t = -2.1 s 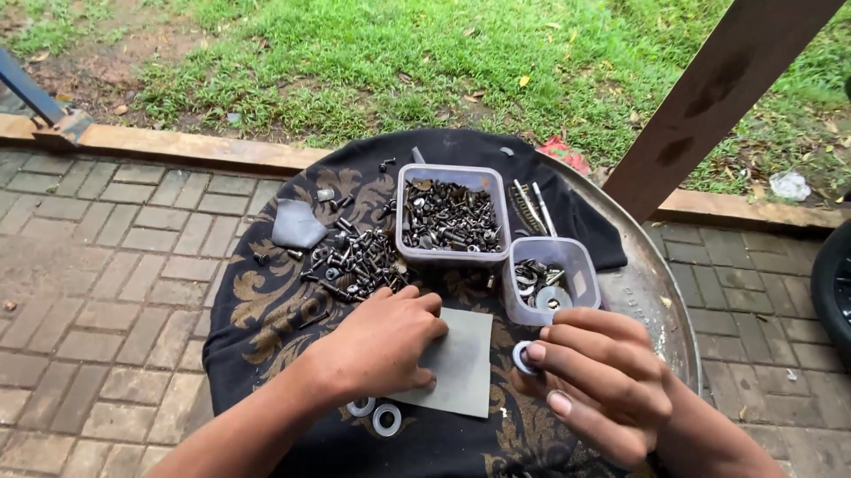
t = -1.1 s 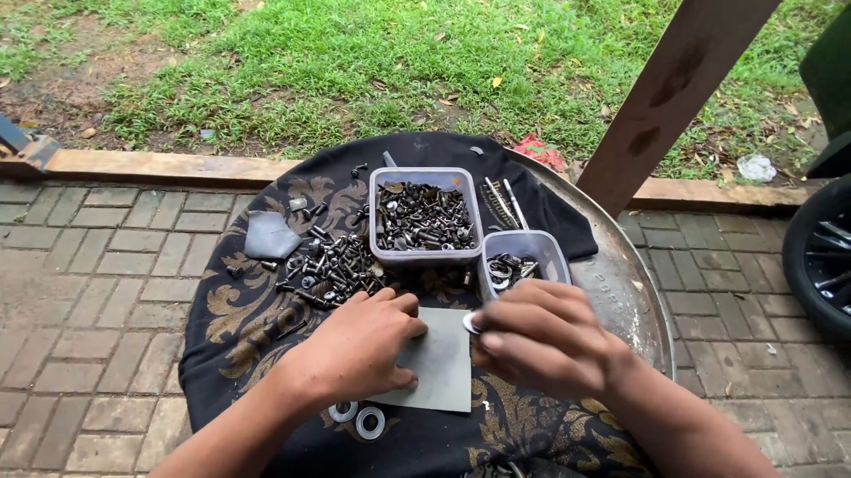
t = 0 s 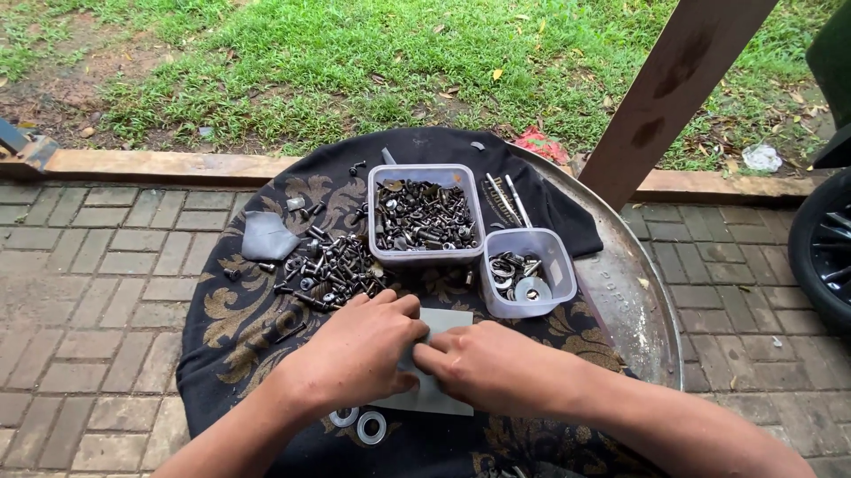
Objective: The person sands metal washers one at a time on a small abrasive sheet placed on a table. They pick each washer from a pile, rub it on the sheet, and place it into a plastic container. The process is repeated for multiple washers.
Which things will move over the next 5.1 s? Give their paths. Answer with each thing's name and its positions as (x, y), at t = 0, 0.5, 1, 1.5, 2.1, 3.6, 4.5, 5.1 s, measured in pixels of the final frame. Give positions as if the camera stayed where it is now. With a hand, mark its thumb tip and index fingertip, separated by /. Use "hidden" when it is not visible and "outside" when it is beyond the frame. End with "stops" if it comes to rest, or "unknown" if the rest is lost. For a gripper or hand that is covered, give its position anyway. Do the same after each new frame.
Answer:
right hand: (443, 374)/(436, 369) (451, 376)/(437, 365) (433, 375)/(426, 373) (453, 374)/(438, 355) (449, 356)/(437, 348) (462, 353)/(438, 352) (443, 363)/(428, 359) (461, 362)/(440, 360)

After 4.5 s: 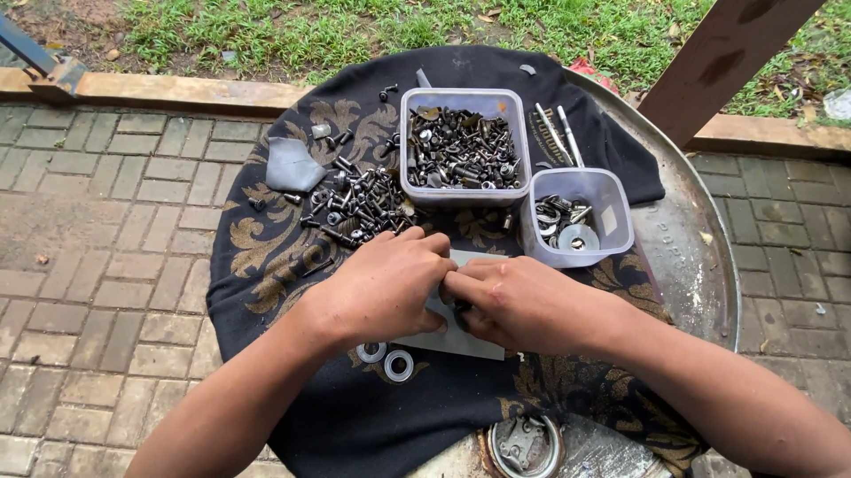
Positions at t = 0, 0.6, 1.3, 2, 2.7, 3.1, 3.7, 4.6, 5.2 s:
small metal washer: hidden hidden hidden hidden (454, 313) (461, 308) (473, 316) (489, 327) (481, 324)
left hand: (438, 324)/(436, 306) (440, 324)/(440, 295) (439, 325)/(437, 301) (441, 323)/(434, 303) (444, 321)/(436, 296) (442, 321)/(436, 295) (443, 325)/(446, 282) (449, 329)/(448, 284) (450, 327)/(439, 289)
right hand: (475, 308)/(460, 303) (496, 309)/(473, 305) (490, 313)/(464, 308) (474, 313)/(460, 313) (472, 313)/(456, 315) (466, 304)/(456, 307) (483, 317)/(473, 327) (495, 357)/(514, 330) (490, 328)/(487, 315)

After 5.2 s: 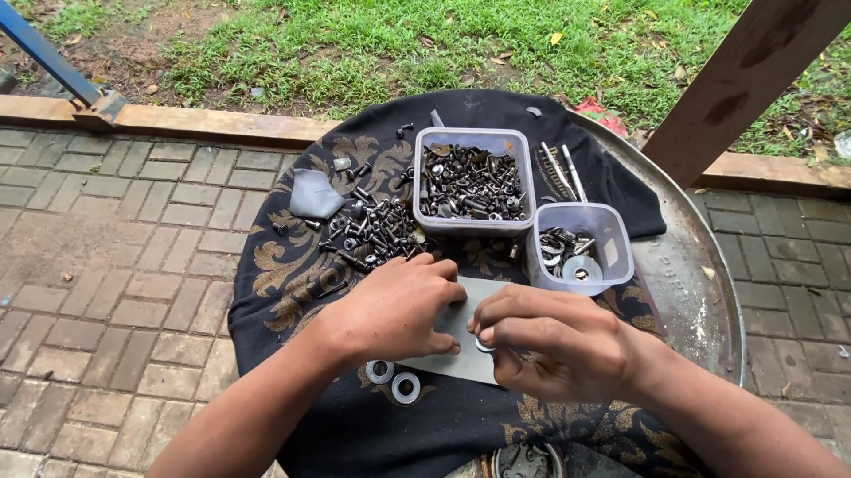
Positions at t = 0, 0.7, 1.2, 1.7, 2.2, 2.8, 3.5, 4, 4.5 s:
small metal washer: (484, 343) (477, 337) (476, 334) (473, 330) (473, 324) (484, 316) (484, 294) (469, 295) (463, 297)
left hand: (456, 350)/(447, 313) (461, 349)/(452, 314) (463, 348)/(454, 313) (455, 314)/(447, 313) (465, 327)/(455, 311) (456, 288)/(455, 283) (469, 233)/(471, 205) (468, 231)/(461, 190) (463, 226)/(456, 184)
right hand: (492, 347)/(489, 334) (485, 337)/(477, 319) (482, 338)/(477, 319) (478, 336)/(470, 314) (482, 324)/(471, 289) (488, 312)/(479, 265) (493, 286)/(488, 235) (474, 311)/(512, 262) (470, 314)/(504, 277)

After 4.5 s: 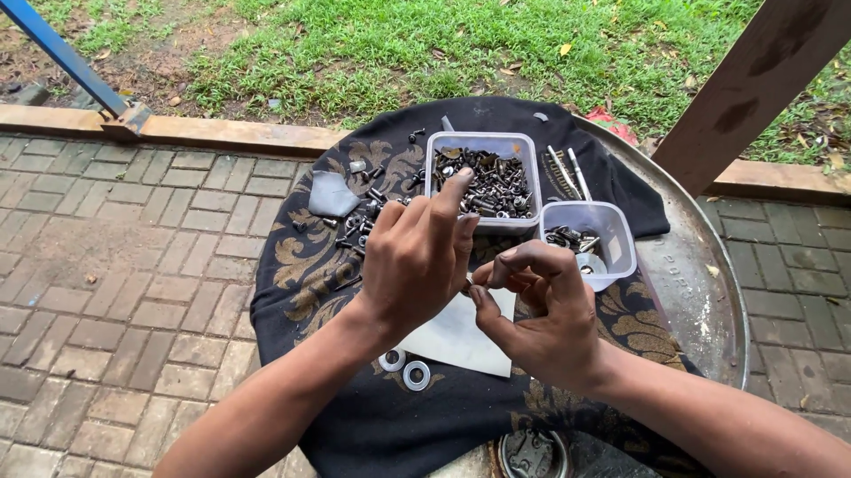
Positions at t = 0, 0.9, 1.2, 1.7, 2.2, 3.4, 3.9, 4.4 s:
small metal washer: (471, 285) (428, 389) stops
flat silver washer: hidden hidden hidden hidden hidden (550, 257) (479, 301) (479, 313)
left hand: (471, 217)/(464, 176) (461, 198)/(445, 154) (462, 202)/(447, 160) (462, 232)/(452, 219) (476, 253)/(476, 236) (470, 291)/(467, 270) (471, 290)/(472, 266) (463, 290)/(468, 271)
right hand: (477, 298)/(508, 260) (434, 373)/(412, 346) (446, 347)/(428, 332) (545, 225)/(546, 211) (573, 233)/(563, 221) (546, 254)/(549, 235) (492, 319)/(478, 295) (499, 334)/(476, 320)

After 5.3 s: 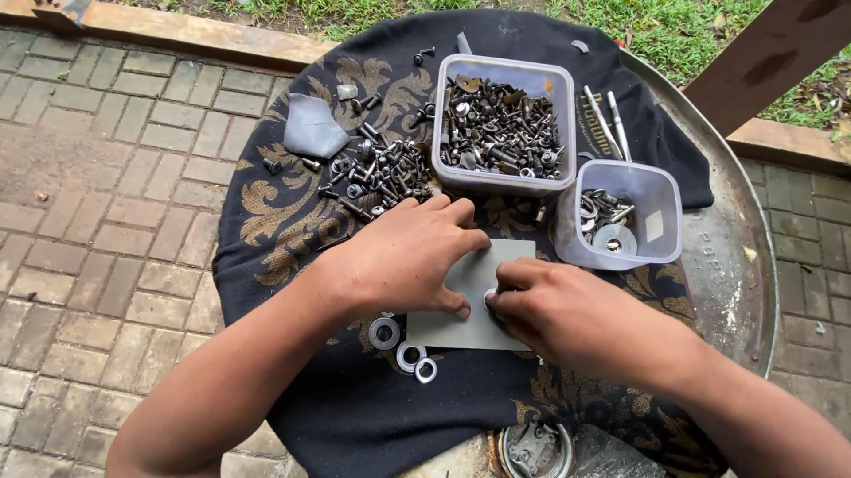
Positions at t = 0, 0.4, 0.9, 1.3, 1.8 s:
right hand: (496, 322)/(515, 326) (492, 322)/(514, 333) (491, 305)/(495, 306) (512, 297)/(496, 287) (538, 358)/(495, 299)

